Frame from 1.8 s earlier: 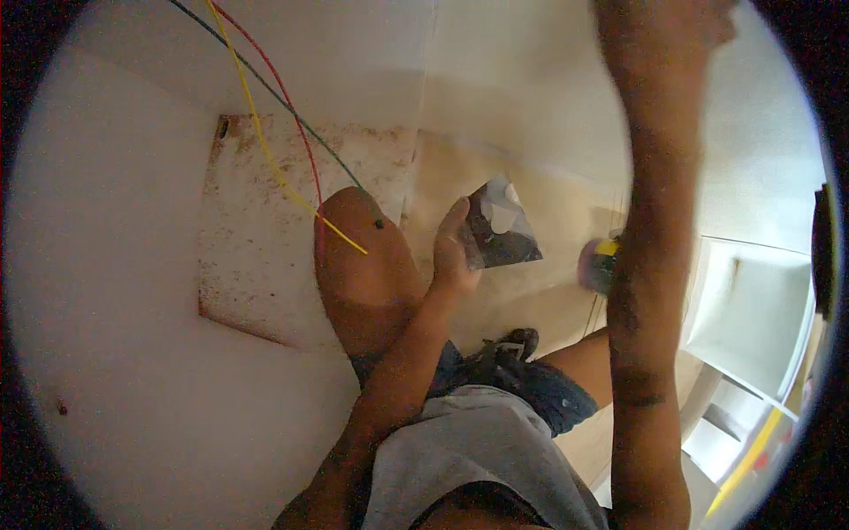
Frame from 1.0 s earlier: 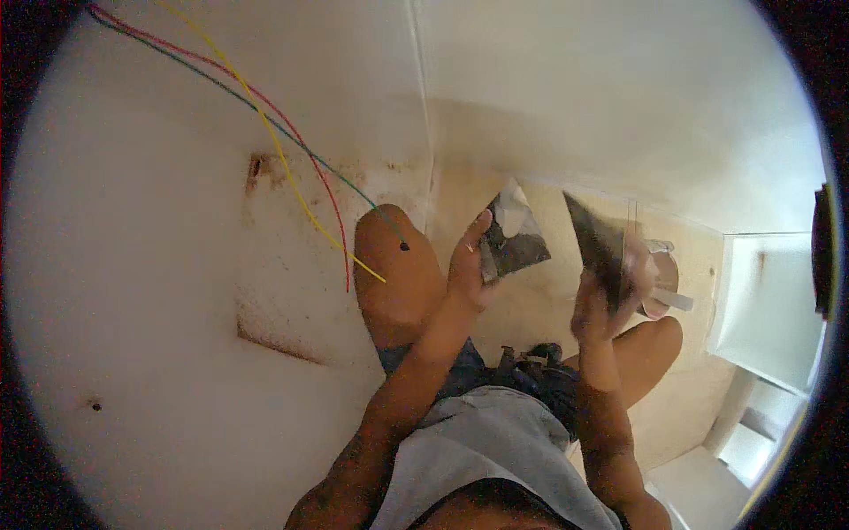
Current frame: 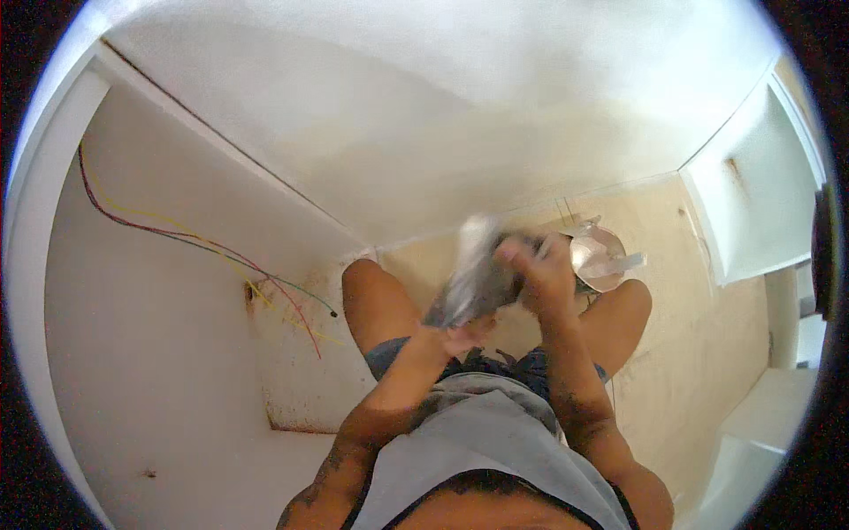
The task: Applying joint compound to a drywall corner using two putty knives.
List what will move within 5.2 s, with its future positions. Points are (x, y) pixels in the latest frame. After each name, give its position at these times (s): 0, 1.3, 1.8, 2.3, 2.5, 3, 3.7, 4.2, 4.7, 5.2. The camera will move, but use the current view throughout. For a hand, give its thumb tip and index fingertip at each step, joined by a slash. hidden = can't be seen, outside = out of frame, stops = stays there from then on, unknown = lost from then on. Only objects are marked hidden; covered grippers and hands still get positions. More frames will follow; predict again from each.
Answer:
wide metal putty knife: (464, 281) (486, 228) (497, 225) (501, 234) (499, 239) (485, 263) (508, 246) (515, 254) (508, 245) (538, 300)
wide metal putty knife: (508, 265) (611, 229) (558, 252) (569, 230) (568, 232) (563, 225) (554, 224) (581, 242) (534, 279) (523, 232)
left hand: (456, 271)/(481, 284) (466, 240)/(458, 222) (495, 244)/(494, 221) (502, 240)/(498, 251) (503, 245)/(497, 255) (515, 264)/(508, 240) (487, 226)/(505, 220) (489, 227)/(505, 222) (497, 228)/(510, 224) (521, 261)/(520, 252)
right hand: (506, 248)/(505, 241) (588, 256)/(602, 240) (573, 257)/(572, 241) (583, 235)/(577, 222) (582, 238)/(575, 225) (585, 228)/(577, 219) (546, 259)/(548, 229) (557, 259)/(573, 230) (536, 285)/(541, 271) (515, 268)/(524, 238)

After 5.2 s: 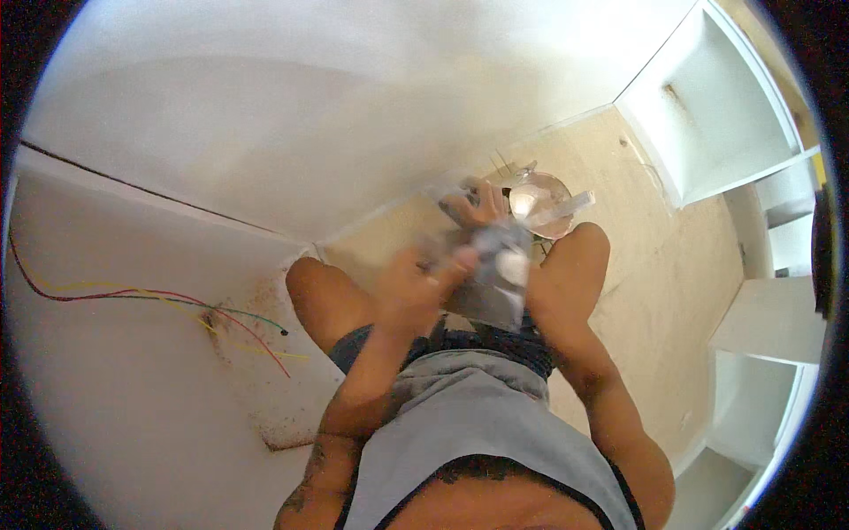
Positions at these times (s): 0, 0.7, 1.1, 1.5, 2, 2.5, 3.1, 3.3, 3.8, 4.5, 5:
wide metal putty knife: (486, 276) (436, 222) (481, 241) (462, 239) (459, 239) (463, 243) (454, 242) (436, 237) (432, 243) (403, 213) (440, 230)
wide metal putty knife: (455, 205) (534, 210) (518, 211) (499, 211) (493, 233) (483, 196) (494, 201) (536, 278) (509, 198) (489, 235) (504, 231)
left hand: (456, 242)/(455, 229) (407, 212)/(424, 203) (455, 242)/(449, 224) (446, 223)/(454, 222) (427, 220)/(438, 219) (439, 231)/(446, 224) (436, 235)/(441, 223) (416, 229)/(428, 220) (406, 237)/(438, 218) (390, 234)/(392, 218) (444, 248)/(434, 205)
right hand: (456, 244)/(457, 211) (519, 244)/(530, 214) (465, 255)/(484, 219) (466, 248)/(501, 209) (475, 257)/(496, 229) (475, 246)/(487, 214) (489, 221)/(494, 196) (507, 197)/(500, 191) (526, 185)/(512, 182) (511, 230)/(500, 220) (513, 226)/(501, 220)

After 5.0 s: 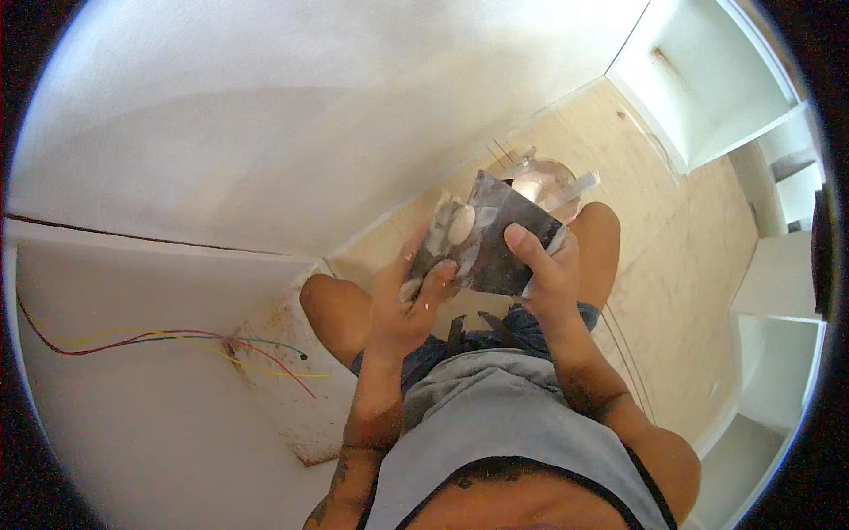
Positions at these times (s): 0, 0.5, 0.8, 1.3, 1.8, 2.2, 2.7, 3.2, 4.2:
wide metal putty knife: (438, 244) (441, 275) (475, 253) (531, 220) (556, 206) (485, 268) (463, 262) (455, 277) (547, 169)
wide metal putty knife: (505, 236) (510, 246) (598, 208) (583, 207) (573, 199) (588, 228) (581, 223) (549, 176) (603, 160)
left hand: (444, 262)/(428, 218) (459, 284)/(456, 250) (442, 234)/(462, 225) (515, 210)/(520, 199) (554, 218)/(551, 189) (475, 262)/(469, 253) (457, 256)/(452, 251) (441, 271)/(442, 274) (525, 146)/(537, 151)
right hand: (513, 231)/(501, 224) (521, 238)/(512, 223) (594, 234)/(600, 208) (587, 259)/(585, 217) (581, 220)/(581, 196) (589, 218)/(585, 228) (587, 209)/(586, 219) (529, 196)/(534, 193) (612, 184)/(612, 164)

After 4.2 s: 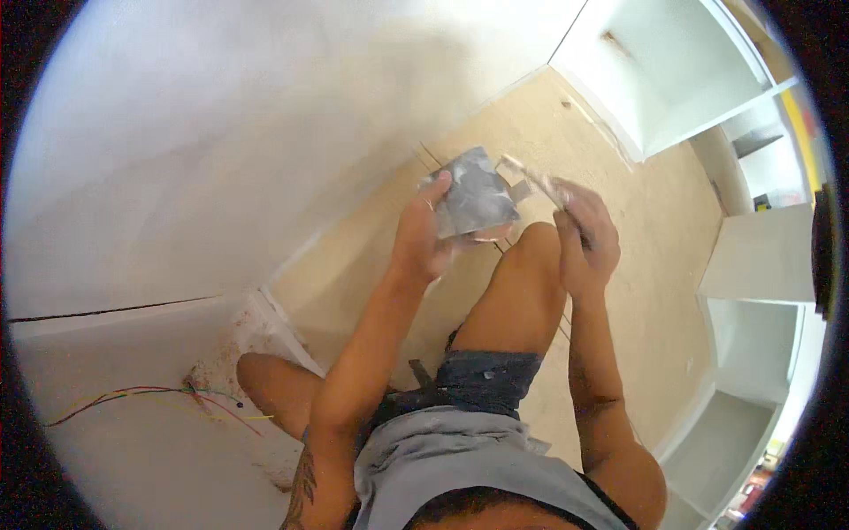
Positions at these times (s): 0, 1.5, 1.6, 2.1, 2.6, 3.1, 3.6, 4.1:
wide metal putty knife: (472, 195) (264, 352) (260, 367) (188, 365) (211, 363) (321, 320) (328, 313) (328, 311)
wide metal putty knife: (541, 185) (460, 332) (359, 314) (245, 371) (228, 387) hidden hidden hidden
left hand: (441, 171)/(459, 171) (216, 351)/(247, 342) (220, 363)/(247, 351) (205, 394)/(182, 361) (230, 380)/(207, 362) (331, 335)/(327, 310) (338, 327)/(335, 306) (337, 329)/(334, 303)
right hand: (554, 216)/(553, 191) (430, 313)/(386, 314) (361, 314)/(338, 317) (254, 373)/(249, 348) (220, 398)/(212, 354) unknown

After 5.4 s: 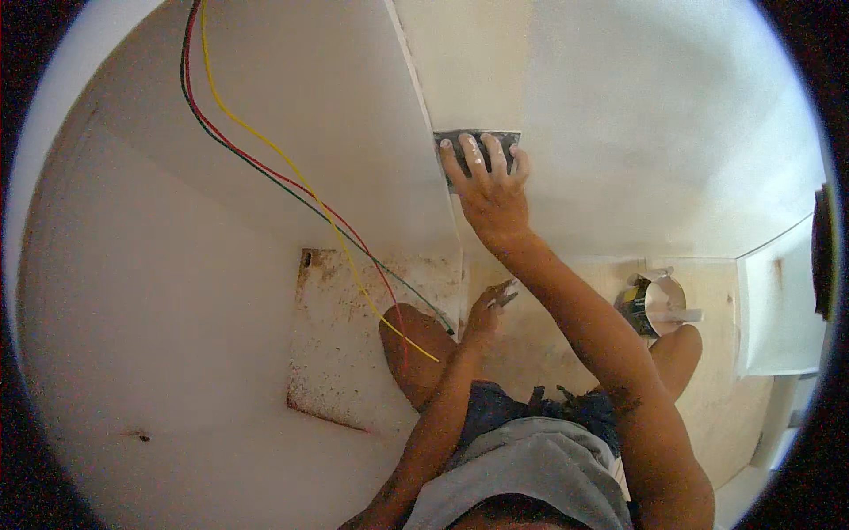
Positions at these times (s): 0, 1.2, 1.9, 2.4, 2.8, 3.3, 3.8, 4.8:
wide metal putty knife: (504, 294) (536, 299) (521, 309) (521, 306) (523, 308) (523, 320) (564, 298) (558, 303)
wide metal putty knife: (478, 156) hidden (461, 24) (503, 133) (505, 162) (575, 318) (643, 283) hidden
left hand: (493, 305)/(502, 286) (519, 286)/(532, 284) (501, 298)/(512, 294) (500, 299)/(510, 292) (503, 301)/(511, 291) (504, 318)/(514, 297) (546, 329)/(561, 282) (548, 322)/(562, 299)

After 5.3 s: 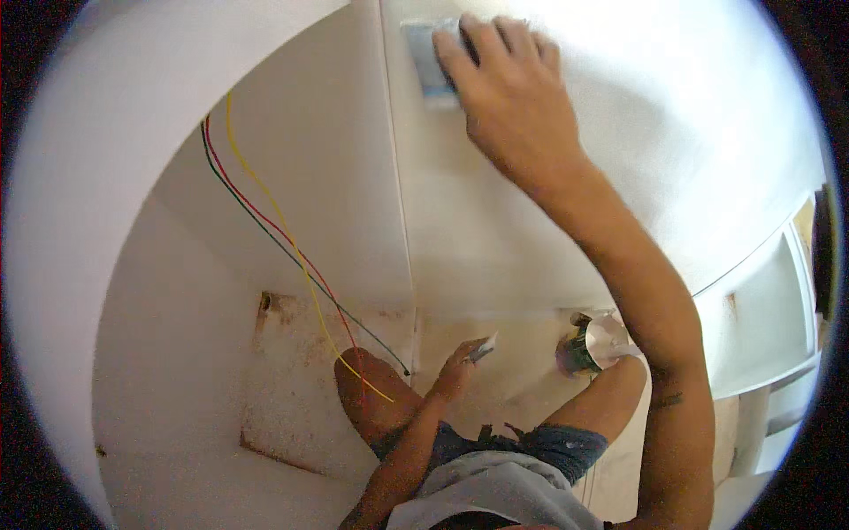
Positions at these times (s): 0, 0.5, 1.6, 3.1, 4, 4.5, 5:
wide metal putty knife: (483, 348) (480, 349) (469, 299) (476, 343) (442, 304) (469, 293) (491, 295)
wide metal putty knife: (443, 61) (458, 211) (550, 270) outside (487, 222) (514, 271) (580, 238)
left hand: (474, 361)/(487, 341) (470, 364)/(483, 340) (434, 303)/(455, 290) (472, 357)/(484, 340) (438, 319)/(443, 300) (441, 272)/(462, 268) (467, 304)/(502, 284)
right hand: (474, 71)/(465, 40) (460, 233)/(449, 203) (544, 298)/(538, 273) (546, 10)/outside (490, 246)/(477, 212) (523, 307)/(516, 262) (598, 245)/(582, 234)

